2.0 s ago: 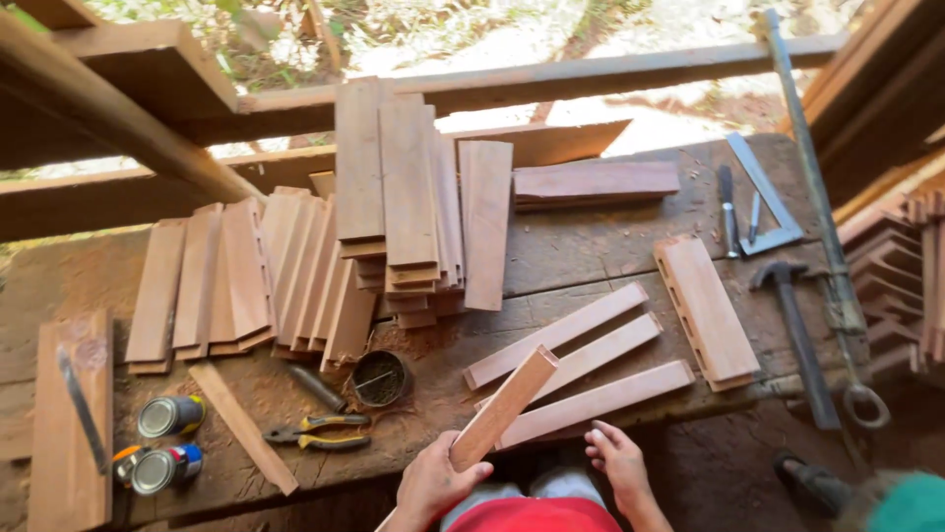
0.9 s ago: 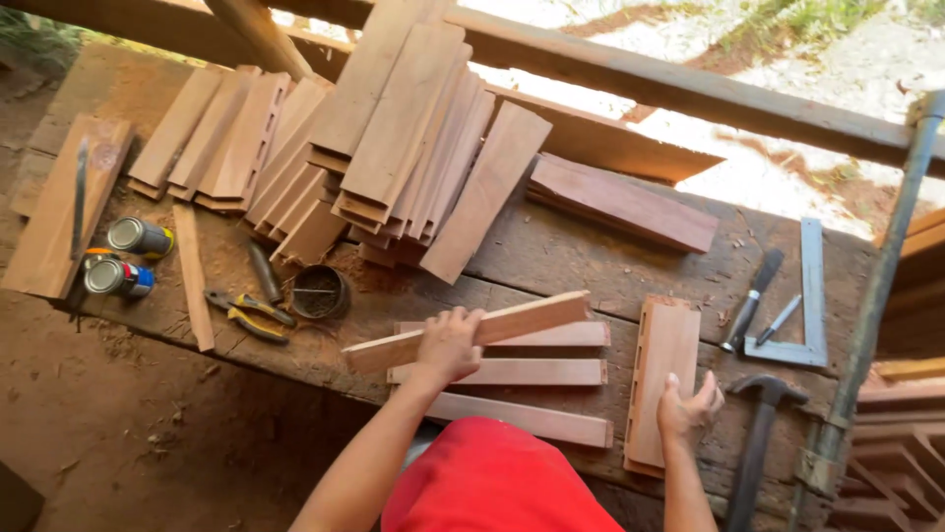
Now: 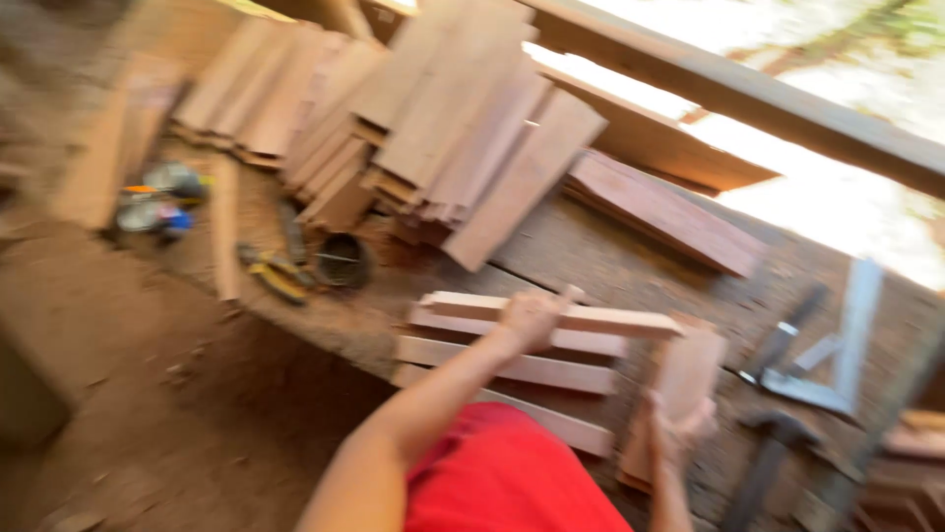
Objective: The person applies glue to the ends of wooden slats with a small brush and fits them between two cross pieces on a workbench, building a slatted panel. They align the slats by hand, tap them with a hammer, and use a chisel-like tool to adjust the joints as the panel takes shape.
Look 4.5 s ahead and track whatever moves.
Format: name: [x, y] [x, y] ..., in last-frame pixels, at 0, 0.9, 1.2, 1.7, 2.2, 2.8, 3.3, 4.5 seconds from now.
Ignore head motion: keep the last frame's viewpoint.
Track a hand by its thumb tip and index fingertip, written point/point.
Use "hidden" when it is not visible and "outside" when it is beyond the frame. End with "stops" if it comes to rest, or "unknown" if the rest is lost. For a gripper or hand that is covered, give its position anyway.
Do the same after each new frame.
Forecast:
narrow wooden slat: [554, 315] [513, 299] [516, 301] [519, 302] [523, 301] stops
wide mortised wooden cross piece: [676, 402] [660, 373] [662, 371] stops
left hand: [546, 317]/[572, 292] [540, 322]/[534, 290] [544, 320]/[537, 290] [547, 322]/[540, 291] [556, 321]/[547, 290] [524, 351]/[528, 321] [529, 348]/[531, 319] [535, 395]/[547, 364]
right hand: [649, 395]/[710, 397] [634, 380]/[696, 358] [636, 379]/[696, 355] [635, 377]/[696, 355] [630, 379]/[692, 356] [632, 378]/[697, 354] stops

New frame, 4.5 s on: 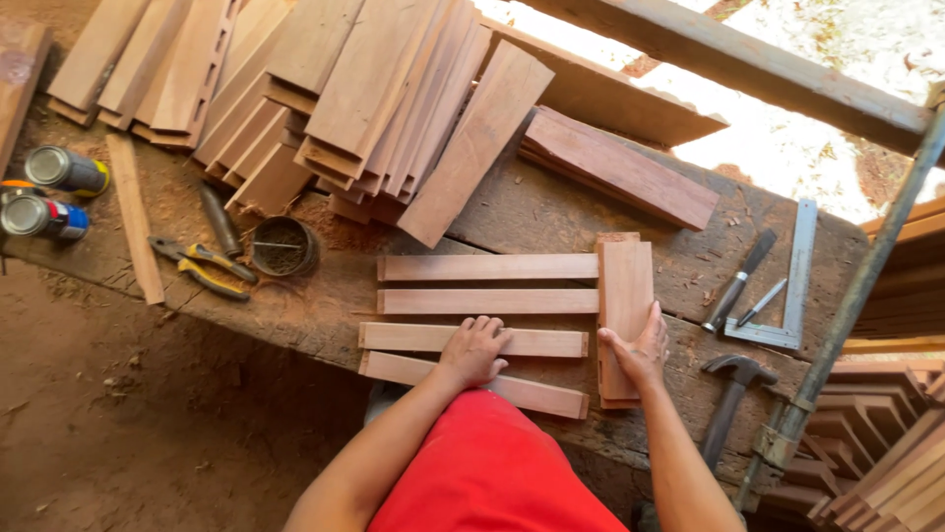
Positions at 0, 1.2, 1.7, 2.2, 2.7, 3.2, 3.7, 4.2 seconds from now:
narrow wooden slat: [475, 384] [475, 384] [475, 384] [465, 381] [475, 369] [479, 375] [488, 370] [485, 363]
left hand: [503, 365]/[511, 332] [506, 353]/[518, 326] [503, 347]/[514, 331] [472, 398]/[493, 371] [488, 385]/[502, 355] [493, 391]/[503, 359] [506, 389]/[516, 356] [511, 372]/[516, 349]
right hand: [598, 331]/[656, 300] [615, 329]/[652, 299] [615, 329]/[651, 301] [613, 326]/[651, 297] stops

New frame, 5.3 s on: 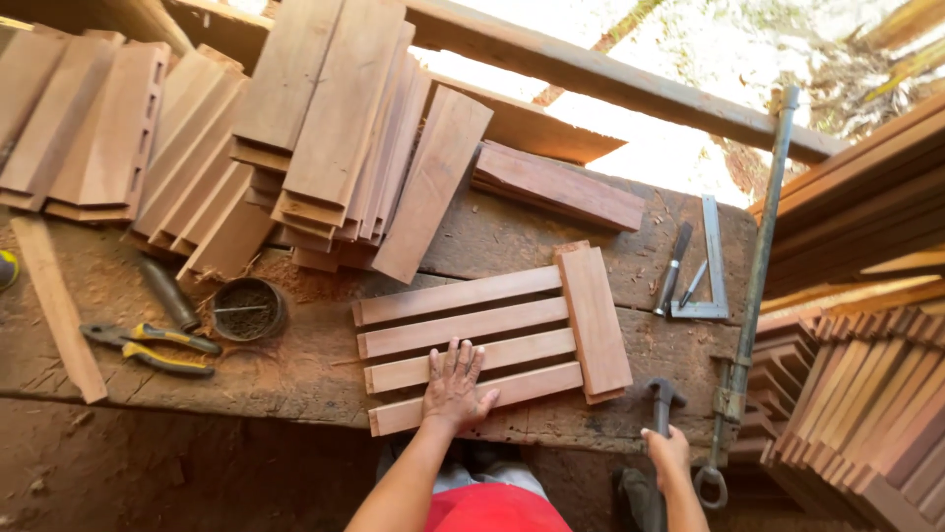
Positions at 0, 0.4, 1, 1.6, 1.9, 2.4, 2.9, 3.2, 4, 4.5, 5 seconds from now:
claw hammer: [663, 437] [679, 438] [686, 415] [679, 418] [679, 401] [674, 387] [659, 367] [683, 385] hidden hidden hidden
mortised wooden cross piece: [123, 126] [123, 126] [123, 126] [123, 126] [123, 126] [123, 126] [123, 126] [123, 126] [123, 126] [123, 126] outside
left hand: [496, 393]/[477, 346] [481, 355]/[451, 326] [490, 353]/[461, 329] [489, 353]/[461, 327] [490, 351]/[461, 329] [492, 353]/[463, 329] [468, 340]/[433, 321] [370, 383]/[333, 377] [153, 424]/[137, 419] [105, 238]/[63, 225] outside
right hand: [649, 433]/[650, 433] [669, 408]/[668, 387] [663, 390]/[658, 370] [656, 392]/[646, 373] [652, 364]/[649, 349] [646, 344]/[643, 333] [628, 352]/[645, 342] [613, 328]/[629, 307] [402, 353]/[406, 323] [452, 344]/[465, 327] [460, 350]/[477, 334]

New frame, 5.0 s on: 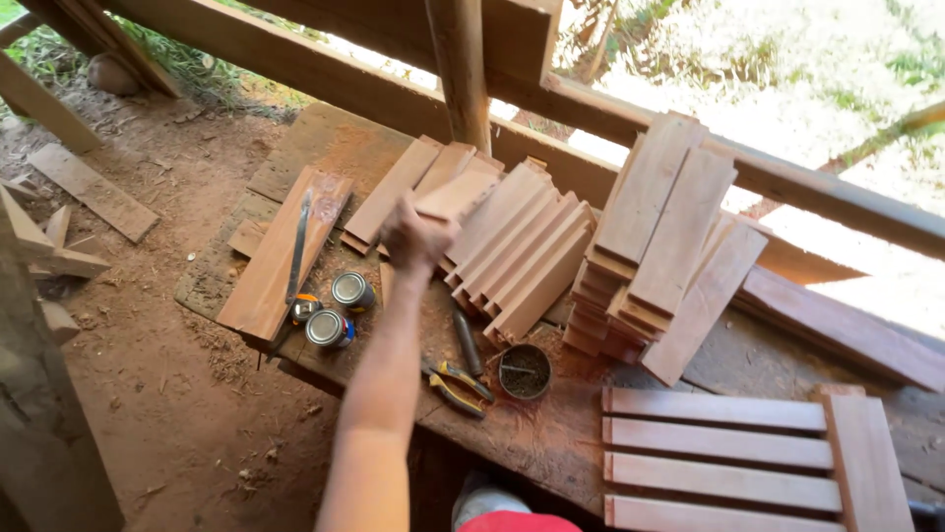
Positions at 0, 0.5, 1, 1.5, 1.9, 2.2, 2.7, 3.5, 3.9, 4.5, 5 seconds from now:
narrow wooden slat: [723, 520] [723, 520] [723, 520] [723, 520] [723, 520] [723, 520] [723, 520] outside outside stops
mortised wooden cross piece: [455, 198] [344, 293] [443, 507] [460, 517] outside outside [531, 494] [549, 454] stops
left hand: [453, 215]/[419, 193] [272, 278]/[197, 227] [467, 524]/[427, 481] [490, 514]/[438, 474] [477, 517]/[426, 477] [480, 516]/[433, 476] [556, 500]/[516, 433] [529, 490]/[502, 485] [534, 488]/[531, 510] stops
right hand: [692, 491]/[718, 482] [694, 506]/[714, 487] [707, 521]/[721, 499] [709, 520]/[720, 497] outside/[732, 513] outside/[723, 517] outside/[661, 512] outside/[639, 512] outside/[636, 517] stops

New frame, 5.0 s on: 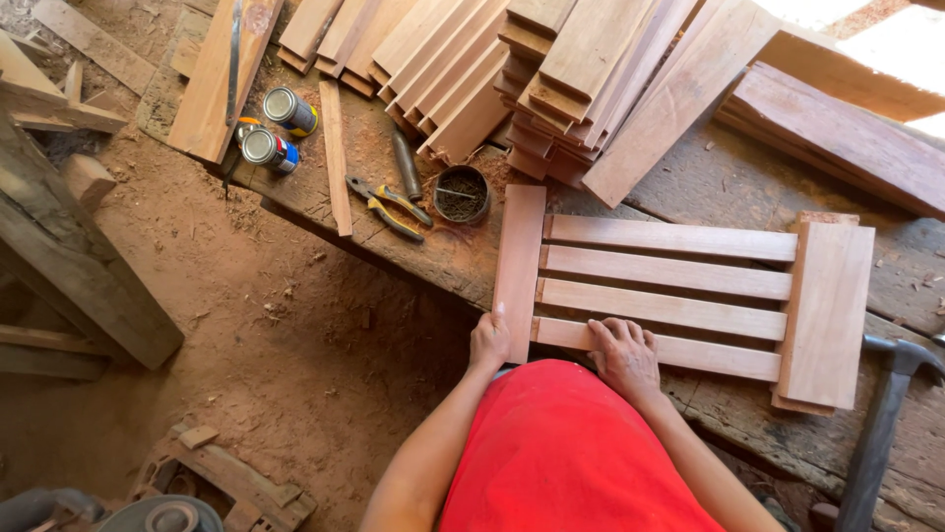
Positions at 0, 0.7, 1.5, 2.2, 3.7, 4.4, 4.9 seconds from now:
narrow wooden slat: [656, 349] [657, 348] [659, 356] [681, 350] [653, 334] [653, 293] [655, 291]
mortised wooden cross piece: [517, 273] [517, 272] [510, 269] [491, 247] stops
black-handled chisel: outside outside outside outside [528, 368] [538, 327] [530, 328]
left hand: [495, 304]/[501, 326] [495, 309]/[501, 326] [501, 313]/[474, 301] [465, 338]/[441, 328] [631, 382]/[604, 333] [627, 309]/[604, 289] [628, 312]/[613, 289]
right hand: [595, 356]/[591, 324] [593, 356]/[590, 324] [604, 368]/[605, 333] outside [640, 331]/[627, 299] [639, 292]/[614, 267] [627, 290]/[607, 272]

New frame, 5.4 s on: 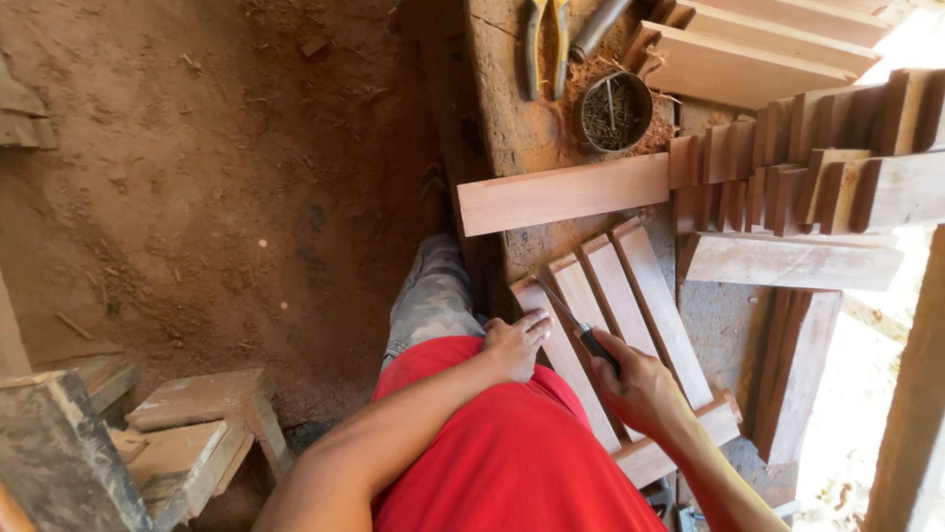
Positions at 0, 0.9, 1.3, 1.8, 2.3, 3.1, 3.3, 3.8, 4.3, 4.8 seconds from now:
narrow wooden slat: [567, 366] [557, 367] [556, 393] [542, 394] [550, 389] [570, 378] stops
black-handled chisel: [582, 330] [614, 317] [549, 354] [575, 363] [553, 354] [546, 353] [546, 353] [543, 356] [531, 335] [534, 340]
left hand: [535, 352]/[547, 329] [536, 357]/[541, 324] [509, 354]/[511, 358] [528, 349]/[516, 343] [521, 386]/[520, 355] [551, 339]/[550, 371] [551, 341]/[548, 374] [546, 340]/[548, 372] [535, 322]/[537, 350] [538, 324]/[542, 347]
right hand: [599, 363]/[598, 334] [601, 391]/[604, 372] [560, 411]/[568, 369] [574, 423]/[591, 382] [568, 412]/[569, 371] [559, 393]/[563, 355] [556, 392]/[561, 358] [566, 409]/[583, 373] [565, 402]/[543, 374] [575, 438]/[554, 404]

